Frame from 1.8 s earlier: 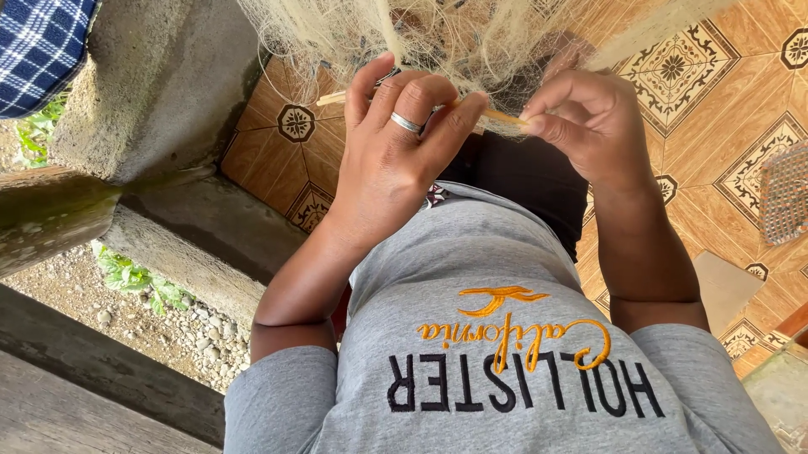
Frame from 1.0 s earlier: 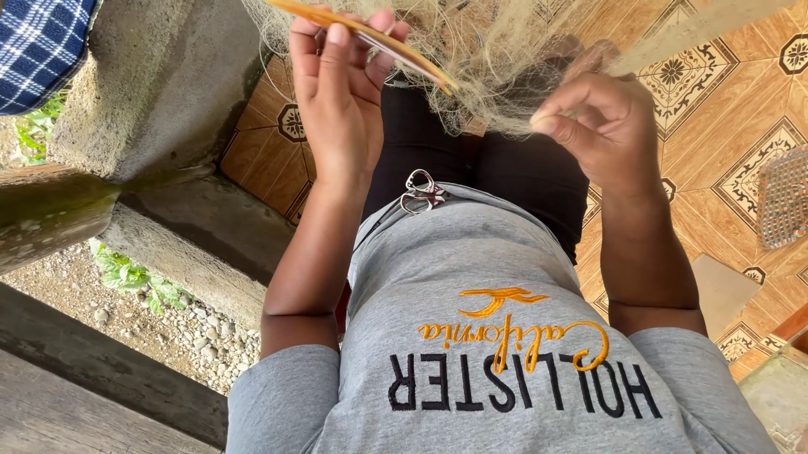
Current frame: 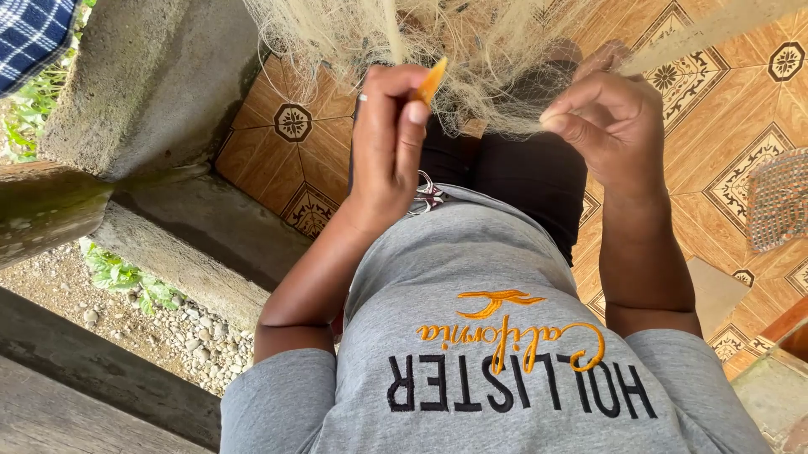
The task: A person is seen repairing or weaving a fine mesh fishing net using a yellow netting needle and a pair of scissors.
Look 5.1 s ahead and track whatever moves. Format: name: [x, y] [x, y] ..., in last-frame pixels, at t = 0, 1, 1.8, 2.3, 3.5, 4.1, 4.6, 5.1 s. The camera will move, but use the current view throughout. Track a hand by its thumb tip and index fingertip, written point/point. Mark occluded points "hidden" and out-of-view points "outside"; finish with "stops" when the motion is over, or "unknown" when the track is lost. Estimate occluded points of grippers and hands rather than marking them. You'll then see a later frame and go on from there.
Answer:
yellow netting needle: [427, 86] [456, 109] [448, 94] [454, 89] [438, 105] [464, 127] [466, 85] [487, 90]
fine mesh fishing net: [448, 48] [428, 41] [440, 34] [449, 29] [424, 40] [420, 42] [415, 37] [408, 41]
left hand: [414, 106]/[428, 83] [486, 117]/[500, 109] [483, 92]/[497, 100] [507, 119]/[502, 115] [493, 110]/[481, 120] [500, 130]/[496, 104] [468, 80]/[481, 65] [537, 108]/[507, 38]
right hand: [543, 118]/[551, 118] [539, 133]/[544, 131] [520, 135]/[524, 131] [509, 137]/[516, 132] [525, 135]/[527, 133] [546, 122]/[548, 123] [566, 103]/[566, 99] [573, 104]/[574, 108]

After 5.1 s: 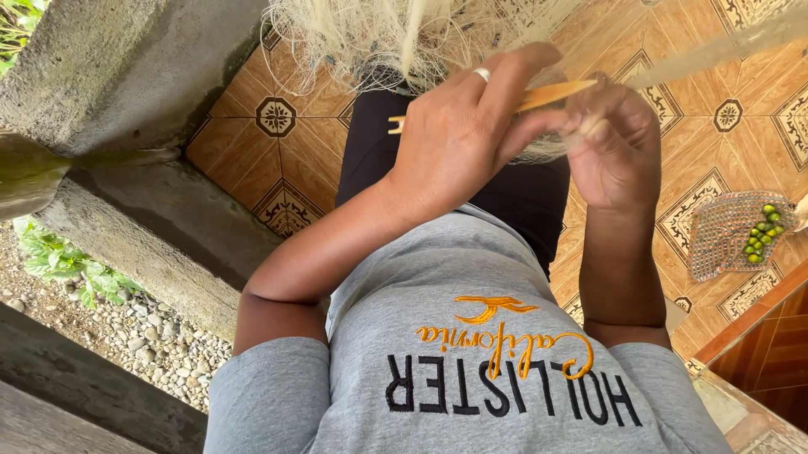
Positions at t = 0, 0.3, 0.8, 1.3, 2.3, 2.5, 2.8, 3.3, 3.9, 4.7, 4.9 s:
yellow netting needle: [520, 101] [497, 160] [488, 172] [494, 175] [501, 174] [499, 175] [489, 173] [492, 178] [500, 191] [488, 328] [469, 208]
fine mesh fishing net: [444, 44] [448, 50] [448, 48] [447, 46] [449, 41] [453, 39] [453, 39] [453, 39] [454, 40] [466, 43] [459, 47]
left hand: [566, 123]/[546, 54] [528, 161]/[536, 133] [526, 164]/[528, 143] [531, 172]/[535, 151] [544, 172]/[543, 147] [541, 172]/[543, 147] [529, 165]/[529, 148] [535, 175]/[534, 156] [544, 199]/[547, 176] [500, 332]/[520, 321] [479, 227]/[490, 208]
right hand: [593, 125]/[589, 129] [585, 152]/[588, 154] [580, 162]/[584, 168] [587, 164]/[592, 173] [596, 158]/[585, 165] [598, 161]/[588, 167] [592, 168]/[581, 175] [590, 167]/[579, 173] [561, 170]/[557, 172] [553, 139]/[550, 141] [543, 146]/[545, 144]

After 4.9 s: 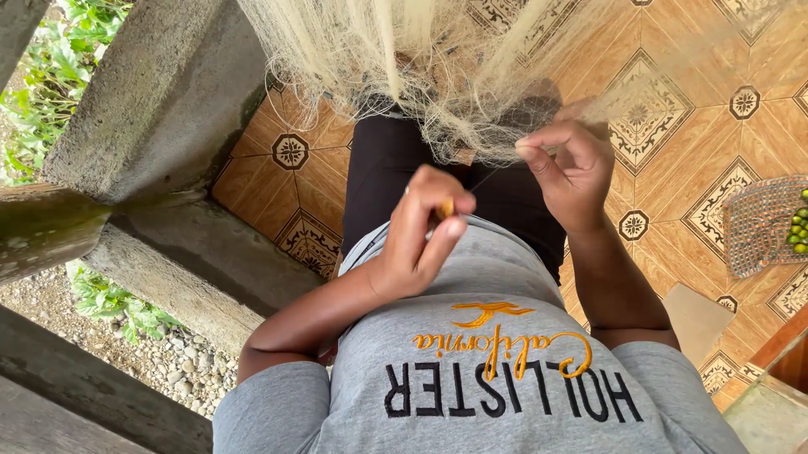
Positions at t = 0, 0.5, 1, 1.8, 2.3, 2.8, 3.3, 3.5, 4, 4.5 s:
yellow netting needle: [446, 209] [446, 211] [452, 212] [444, 215] [449, 158] [461, 135] [462, 133] [467, 139] [465, 147] [444, 204]
left hand: [456, 226]/[466, 208] [471, 211]/[464, 208] [465, 208]/[454, 220] [461, 213]/[448, 226] [478, 152]/[482, 127] [487, 137]/[485, 149] [487, 136]/[475, 153] [490, 141]/[479, 156] [493, 148]/[489, 142] [468, 214]/[454, 221]
right hand: [518, 147]/[521, 146] [514, 152]/[520, 150] [514, 161]/[517, 157] [520, 159]/[525, 155] [531, 166]/[537, 162] [523, 153]/[530, 149] [529, 146]/[526, 146] [527, 149]/[526, 148] [524, 152]/[522, 147] [538, 151]/[536, 149]

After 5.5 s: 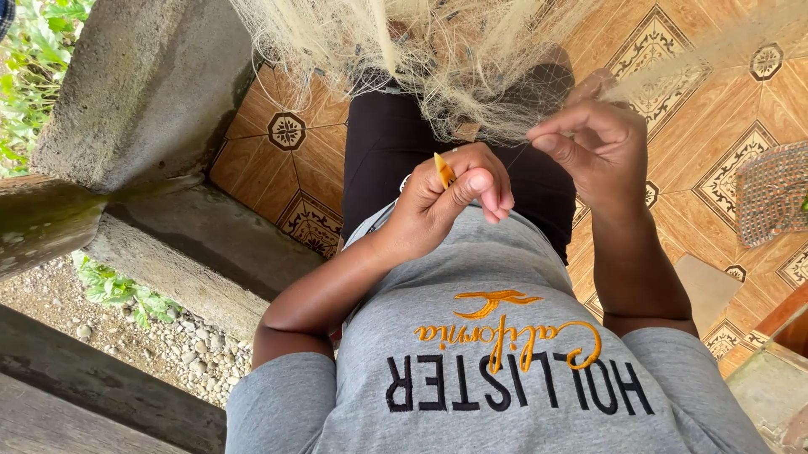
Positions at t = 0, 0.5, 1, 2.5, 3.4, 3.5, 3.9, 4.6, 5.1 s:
yellow netting needle: [444, 174] [437, 177] [454, 171] [471, 208] [474, 209] [475, 209] [475, 209] [456, 156] [471, 114]
left hand: [489, 171]/[500, 207] [480, 173]/[493, 209] [488, 157]/[505, 135] [500, 187]/[503, 174] [505, 189]/[507, 178] [507, 189]/[508, 179] [507, 195]/[510, 186] [483, 141]/[499, 111] [508, 116]/[505, 124]
right hand: [528, 137]/[531, 133] [525, 144]/[528, 138] [525, 152]/[528, 142] [515, 176]/[517, 168] [511, 174]/[515, 170] [513, 172]/[516, 170] [516, 166]/[524, 167] [550, 142]/[553, 138] [550, 121]/[548, 124]

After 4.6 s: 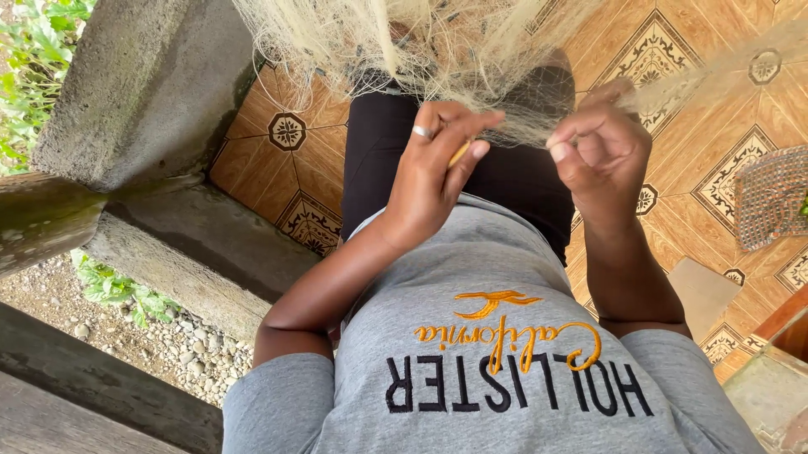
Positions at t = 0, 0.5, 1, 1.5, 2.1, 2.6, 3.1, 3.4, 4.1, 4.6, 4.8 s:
yellow netting needle: [456, 156] [471, 114] [468, 118] [461, 178] [462, 168] [479, 182] [472, 183] [483, 191] [492, 217] [497, 222] [501, 225]
left hand: [483, 141]/[498, 111] [508, 116]/[504, 124] [504, 116]/[502, 126] [485, 177]/[535, 145] [506, 159]/[515, 142] [519, 173]/[516, 178] [510, 170]/[509, 187] [522, 174]/[521, 185] [540, 219]/[552, 210] [549, 237]/[561, 223] [550, 238]/[565, 224]
right hand: [550, 143]/[552, 138] [549, 121]/[547, 125] [546, 126]/[547, 129] [545, 133]/[541, 134] [536, 142]/[536, 136] [532, 146]/[532, 143] [529, 145]/[531, 143] [529, 150]/[531, 146] [522, 160]/[523, 154] [536, 164]/[518, 161] [537, 167]/[520, 160]

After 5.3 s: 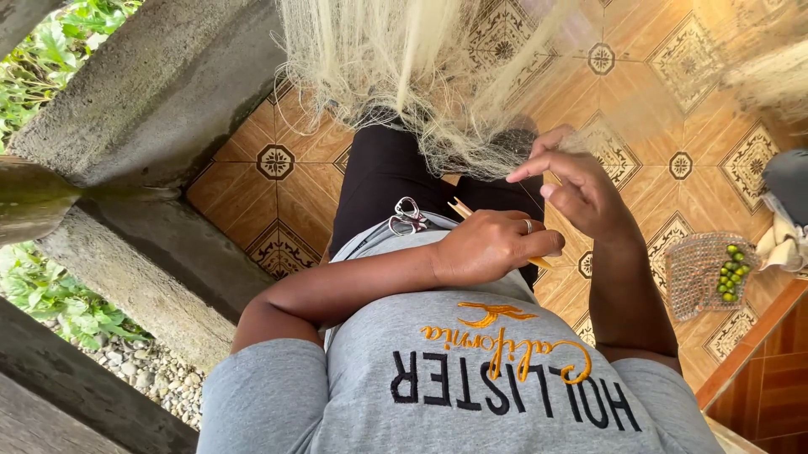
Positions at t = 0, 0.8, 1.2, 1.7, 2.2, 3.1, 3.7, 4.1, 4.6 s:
yellow netting needle: [502, 236] [466, 158] [483, 149] [485, 147] [473, 143] [493, 232] [503, 241] [512, 232] [514, 230]
fine mesh fishing net: [444, 73] [442, 77] [440, 79] [440, 81] [441, 82] [443, 92] stops
left hand: [546, 251]/[562, 241] [490, 152]/[502, 144] [515, 151]/[519, 146] [507, 147]/[503, 154] [507, 143]/[504, 148] [522, 235]/[524, 229] [536, 242]/[542, 250] [542, 236]/[542, 243] [544, 233]/[543, 244]
right hand: [541, 186]/[514, 173] [563, 167]/[518, 163] [566, 167]/[523, 157] [565, 165]/[526, 147] [571, 161]/[529, 161] [549, 164]/[543, 155] [556, 155]/[545, 148] [543, 166]/[534, 164] [543, 170]/[536, 168]

